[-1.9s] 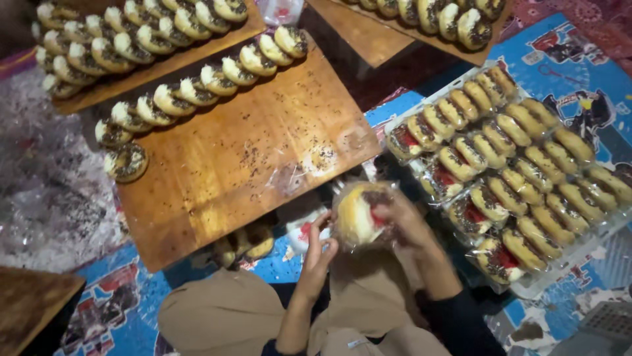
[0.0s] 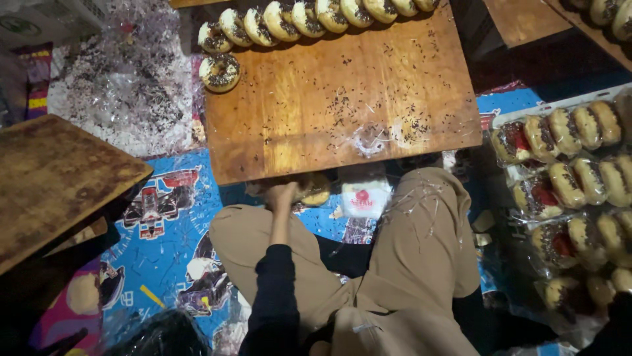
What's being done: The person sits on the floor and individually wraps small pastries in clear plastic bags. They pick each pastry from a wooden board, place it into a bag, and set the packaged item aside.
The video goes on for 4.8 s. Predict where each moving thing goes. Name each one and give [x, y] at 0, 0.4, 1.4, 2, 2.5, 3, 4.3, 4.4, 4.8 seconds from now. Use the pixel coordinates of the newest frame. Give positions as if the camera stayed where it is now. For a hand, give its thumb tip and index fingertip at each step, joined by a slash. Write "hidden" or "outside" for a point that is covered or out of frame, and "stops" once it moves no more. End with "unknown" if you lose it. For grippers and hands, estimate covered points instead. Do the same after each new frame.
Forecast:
wrapped donut with red label: [278, 188] [283, 182] [384, 218] [604, 107] stops
chocolate and cheese donut: [219, 72] [219, 72] [219, 72] [219, 72] [219, 72] [219, 72] [219, 72] [219, 72] [274, 106]
clear plastic bag with red logo: hidden hidden hidden hidden hidden [360, 185] [189, 174] [170, 185] [173, 200]
left hand: [293, 181]/[286, 189] [300, 181]/[298, 185] [376, 209]/[376, 186] [323, 227]/[333, 221] [313, 227]/[322, 221] [265, 251]/[277, 244] [182, 171]/[184, 167] [155, 186]/[157, 181] [151, 210]/[155, 196]

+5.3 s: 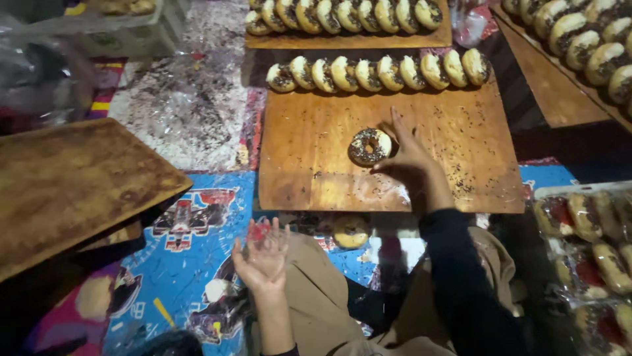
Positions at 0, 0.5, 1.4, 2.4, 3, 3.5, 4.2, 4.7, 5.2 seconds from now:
chocolate and cheese donut: [370, 147] [381, 234] [364, 224] [360, 293] [337, 284] [298, 237] [320, 222] hidden hidden
clear plastic bag with red logo: [261, 233] [300, 206] [366, 234] [368, 302] [344, 295] [302, 239] [324, 220] hidden hidden
clear plastic bag with red logo: hidden hidden hidden [399, 254] [399, 254] [399, 254] [395, 239] [442, 233] [441, 163]
left hand: [236, 241]/[252, 224] [277, 217]/[289, 202] [358, 238]/[361, 219] [360, 282]/[360, 271] [324, 264]/[331, 262] [283, 258]/[279, 259] [341, 230]/[331, 221] [447, 261]/[454, 257] [442, 193]/[451, 186]
right hand: [373, 170]/[390, 107] [382, 272]/[430, 203] [382, 272]/[422, 223] [426, 252]/[434, 244] [351, 276]/[347, 249] [332, 243]/[327, 246] [398, 222]/[399, 216] [445, 267]/[440, 252] [427, 207]/[416, 179]

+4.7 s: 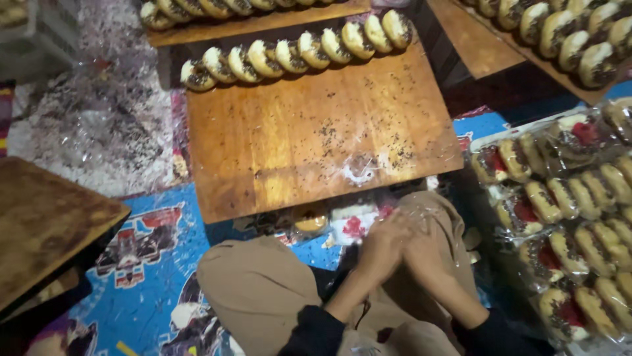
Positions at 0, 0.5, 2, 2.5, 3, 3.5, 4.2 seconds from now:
chocolate and cheese donut: [398, 29] [398, 29] [381, 163] [337, 245] [333, 254] [316, 236] [360, 306]
clear plastic bag with red logo: [389, 215] [366, 151] [290, 209] [311, 248] [305, 269] [307, 256] [365, 343]
left hand: [403, 238]/[409, 231] [380, 176]/[387, 167] [270, 206]/[280, 199] [304, 233]/[314, 210] [287, 244]/[289, 215] [301, 239]/[299, 220] [345, 277]/[344, 273]
right hand: [403, 241]/[397, 227] [374, 188]/[356, 163] [367, 178]/[406, 130] [333, 266]/[379, 209] [327, 282]/[357, 215] [334, 281]/[339, 272] [361, 287]/[353, 277]

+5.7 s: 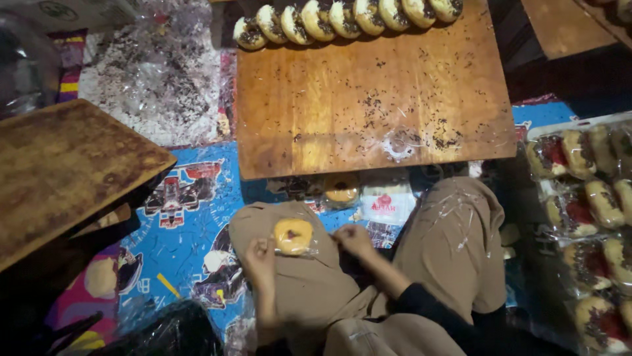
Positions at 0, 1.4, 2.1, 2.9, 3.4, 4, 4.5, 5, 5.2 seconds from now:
chocolate and cheese donut: [445, 7] [445, 7] [445, 7] [437, 144] [368, 202] [387, 235] [396, 279] [308, 227] [346, 222]
clear plastic bag with red logo: [384, 204] [412, 229] [296, 145] [328, 161] [356, 190] [385, 233] [397, 275] [307, 227] [346, 222]
left hand: [272, 239]/[270, 245] [417, 215]/[424, 224] [287, 137]/[293, 132] [308, 164]/[321, 155] [340, 197]/[349, 168] [371, 210]/[367, 187] [397, 248]/[394, 248] [298, 235]/[294, 211] [323, 254]/[308, 231]
right hand: [333, 232]/[334, 238] [420, 246]/[419, 226] [421, 30]/[433, 9] [424, 162]/[470, 113] [366, 233]/[410, 173] [396, 245]/[397, 238] [412, 257]/[405, 238] [408, 246]/[412, 198] [341, 248]/[355, 202]

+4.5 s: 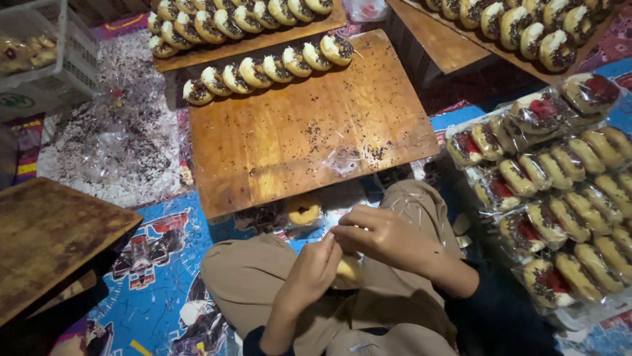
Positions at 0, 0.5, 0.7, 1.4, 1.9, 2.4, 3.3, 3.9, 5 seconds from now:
chocolate and cheese donut: [345, 271] [258, 240] [294, 232] [276, 300] [240, 282] [327, 259] [437, 226] outside outside
clear plastic bag with red logo: [345, 268] [252, 240] [289, 232] [272, 298] [238, 280] [329, 254] [448, 221] outside outside
left hand: [340, 243]/[339, 244] [248, 247]/[243, 228] [278, 263]/[262, 245] [242, 291]/[252, 288] [221, 301]/[219, 304] [295, 259]/[286, 244] [380, 221]/[407, 224] [424, 210]/[449, 203] [320, 223]/[305, 215]
right hand: [349, 245]/[337, 228] [356, 243]/[351, 200] [296, 258]/[303, 212] [282, 269]/[277, 272] [264, 276]/[265, 280] [329, 266]/[322, 247] [421, 231]/[429, 205] [564, 186]/[622, 151] unknown

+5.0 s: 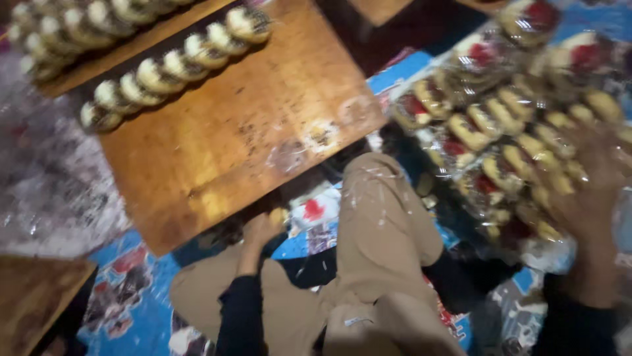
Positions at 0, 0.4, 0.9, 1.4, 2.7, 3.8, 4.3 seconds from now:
wrapped golden donut: [274, 218] [385, 239] [545, 102] [526, 122] stops
chocolate and cheese donut: [248, 25] [248, 25] [248, 25] [248, 25] [248, 25] [272, 207] [267, 210]
clear plastic bag with red logo: [313, 210] [313, 210] [313, 210] [322, 210] [193, 205] [221, 210] [230, 211]
left hand: [289, 222]/[274, 215] [383, 229]/[394, 218] [335, 222]/[363, 212] [239, 288]/[256, 274] [155, 200]/[160, 190] [175, 233]/[185, 219] [204, 258]/[190, 232]

